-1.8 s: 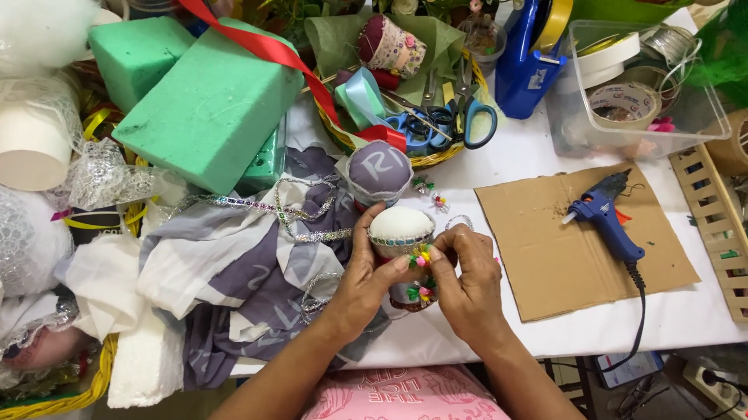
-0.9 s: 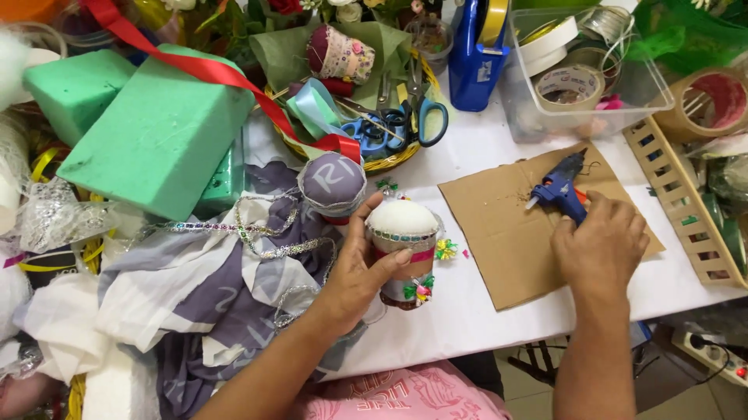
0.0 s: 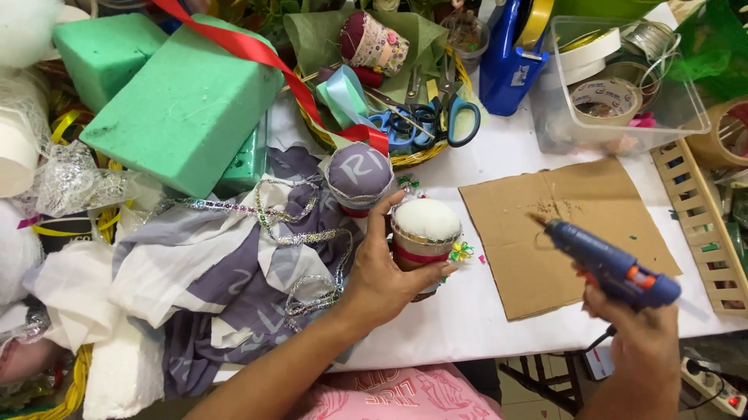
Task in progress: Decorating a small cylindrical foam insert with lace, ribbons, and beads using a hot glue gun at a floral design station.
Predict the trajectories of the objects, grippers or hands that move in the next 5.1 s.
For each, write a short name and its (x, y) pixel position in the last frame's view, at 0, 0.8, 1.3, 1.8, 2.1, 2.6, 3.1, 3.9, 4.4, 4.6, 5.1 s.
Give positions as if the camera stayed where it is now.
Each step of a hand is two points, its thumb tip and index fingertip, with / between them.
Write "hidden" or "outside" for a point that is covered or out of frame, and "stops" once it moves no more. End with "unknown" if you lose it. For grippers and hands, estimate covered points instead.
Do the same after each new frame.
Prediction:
white-topped decorated cup: (423, 243) (416, 245) (414, 256) (411, 256) (410, 257) (410, 257) (410, 258) (402, 254) (390, 261) stops
blue hot glue gun: (605, 264) (567, 287) (533, 300) (530, 301) (526, 299) (522, 300) (525, 295) (608, 272) (589, 222) stops
left hand: (455, 268)/(405, 195) (438, 253)/(402, 194) (406, 232)/(424, 221) (396, 227)/(424, 231) (397, 228)/(424, 222) (397, 229)/(422, 223) (395, 229)/(420, 226) (389, 227)/(412, 223) (372, 233)/(402, 228) (371, 234)/(397, 227) (374, 233)/(389, 231)
right hand: (592, 300)/(595, 274) (556, 309)/(554, 293) (524, 319)/(519, 303) (522, 319)/(517, 311) (517, 316)/(519, 315) (514, 316)/(516, 315) (513, 313)/(522, 316) (589, 292)/(598, 282) (593, 245)/(623, 231) (528, 253)/(534, 238) (464, 255)/(461, 245)

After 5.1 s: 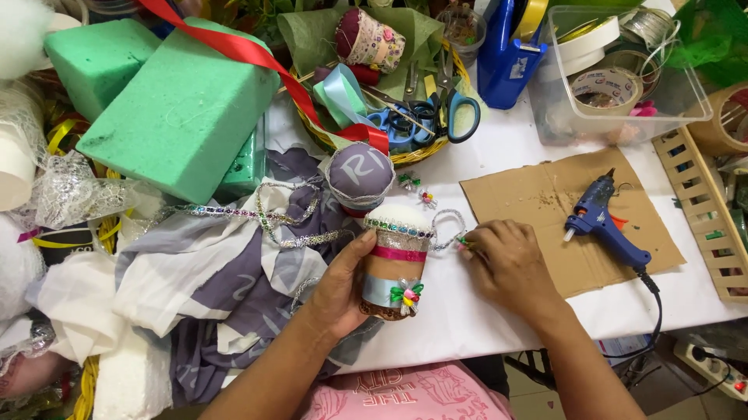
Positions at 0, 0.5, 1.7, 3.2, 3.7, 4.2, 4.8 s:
white-topped decorated cup: (395, 260) (405, 269) (407, 271) (407, 268) (407, 269) (403, 264) (395, 262)
yellow, pink and green bead flower: (464, 243) (455, 268) (444, 285) (421, 265) (418, 268) (419, 263) (412, 264)
left hand: (378, 233)/(393, 231) (386, 238)/(406, 243) (389, 242)/(416, 236) (406, 260)/(417, 229) (413, 257)/(414, 228) (411, 257)/(406, 221) (403, 259)/(393, 213)
right hand: (469, 252)/(466, 241) (458, 277)/(454, 271) (458, 280)/(465, 289) (435, 255)/(447, 264) (437, 254)/(437, 263) (427, 269)/(435, 268) (422, 268)/(423, 263)

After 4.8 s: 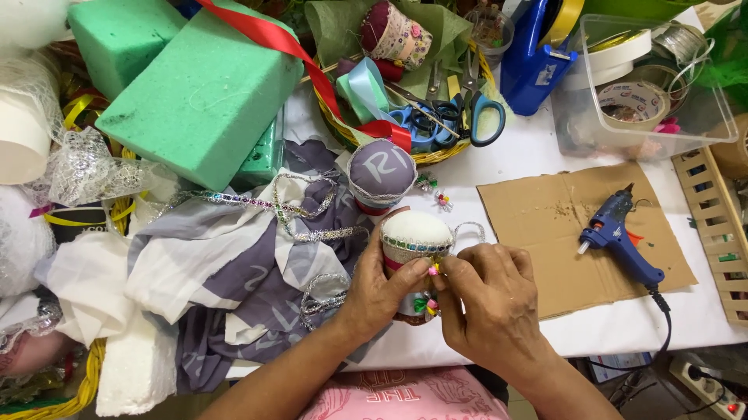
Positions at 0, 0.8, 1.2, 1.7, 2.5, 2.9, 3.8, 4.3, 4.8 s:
white-topped decorated cup: (414, 264) (448, 294) (508, 271) (546, 96) stops
purple cup with lace and ribbons: (381, 176) (381, 176) (381, 176) (380, 179) (379, 199) (386, 209) (377, 203) stops
yellow, pink and green bead flower: (435, 268) (465, 302) (522, 284) (524, 110) stops
green, white and yellow bead flower: (427, 182) (427, 182) (427, 182) (427, 182) (427, 182) (427, 182) (426, 189) (426, 195) (388, 199)
left hand: (423, 261)/(413, 214) (450, 280)/(414, 212) (439, 261)/(432, 211) (399, 218)/(361, 134) (364, 187)/(362, 152) (376, 192)/(373, 164) (376, 189)/(361, 158) stops
right hand: (442, 273)/(443, 267) (478, 272)/(433, 214) (533, 253)/(506, 177) (533, 94)/(571, 26) (597, 180)/(620, 136) (617, 254)/(633, 239) (422, 201)/(432, 184) (426, 206)/(428, 199) (395, 205)/(397, 205)

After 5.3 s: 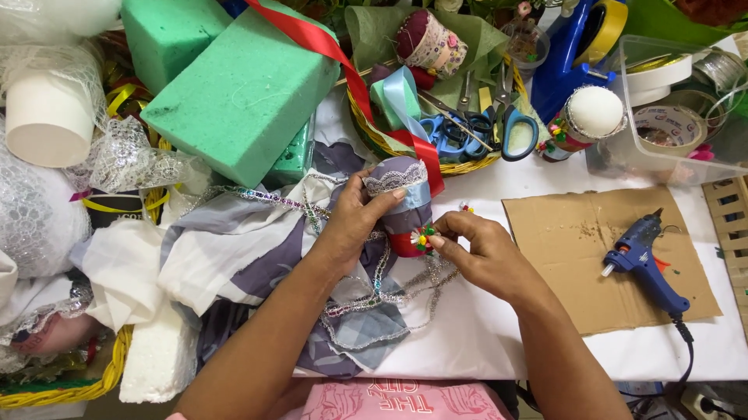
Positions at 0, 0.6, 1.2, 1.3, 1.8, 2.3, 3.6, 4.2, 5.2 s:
green, white and yellow bead flower: (424, 238) (424, 238) (437, 214) (430, 210) (438, 204) (442, 237) (426, 235) stops
left hand: (402, 192)/(384, 167) (402, 191)/(385, 167) (405, 192)/(385, 167) (409, 194)/(388, 167) (407, 194)/(386, 166) (407, 195)/(386, 168) (428, 230)/(387, 161) (421, 223)/(387, 162) (415, 230)/(388, 157)
right hand: (433, 239)/(432, 245) (429, 235)/(433, 244) (443, 215)/(439, 225) (436, 212)/(431, 219) (444, 209)/(440, 208) (452, 235)/(447, 237) (432, 234)/(433, 242) stops

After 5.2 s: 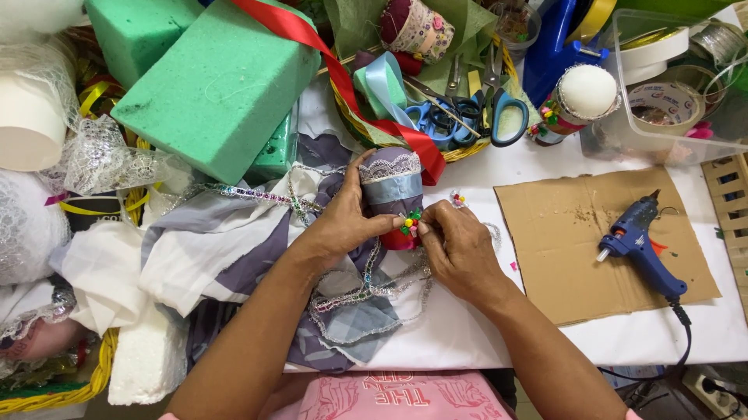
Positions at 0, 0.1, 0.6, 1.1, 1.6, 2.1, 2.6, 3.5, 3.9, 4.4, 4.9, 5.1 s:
green, white and yellow bead flower: (409, 223) (409, 223) (408, 222) (409, 230) (409, 230) (410, 234) (412, 232) (419, 219) (421, 219) (477, 202) (492, 197) (492, 197)
right hand: (421, 225)/(424, 228) (421, 224)/(424, 228) (421, 224)/(421, 228) (426, 225)/(421, 229) (421, 230)/(423, 235) (424, 231)/(425, 234) (426, 230)/(427, 235) (433, 224)/(430, 227) (434, 220)/(429, 225) (489, 207)/(484, 210) (633, 254)/(657, 231) (641, 271)/(663, 235)

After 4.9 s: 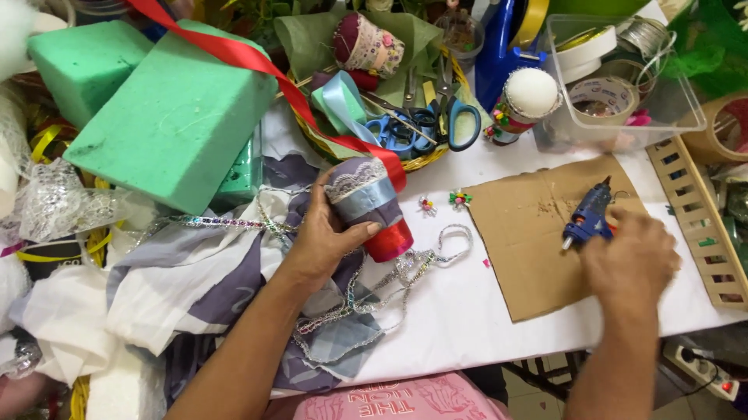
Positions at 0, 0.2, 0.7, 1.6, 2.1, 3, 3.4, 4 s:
blue hot glue gun: (589, 218) (590, 219) (514, 277) (442, 263) (447, 262) (498, 272) (625, 217) (609, 226)
left hand: (376, 227)/(345, 168) (377, 228)/(347, 170) (369, 216)/(344, 168) (371, 216)/(347, 170) (371, 216)/(347, 170) (365, 210)/(344, 167) (366, 212)/(348, 168) (370, 218)/(347, 168)
right hand: (595, 239)/(614, 214) (605, 254)/(620, 218) (507, 297)/(512, 279) (450, 274)/(470, 276) (454, 273)/(478, 278) (494, 280)/(507, 264) (632, 256)/(652, 227) (470, 210)/(472, 197)

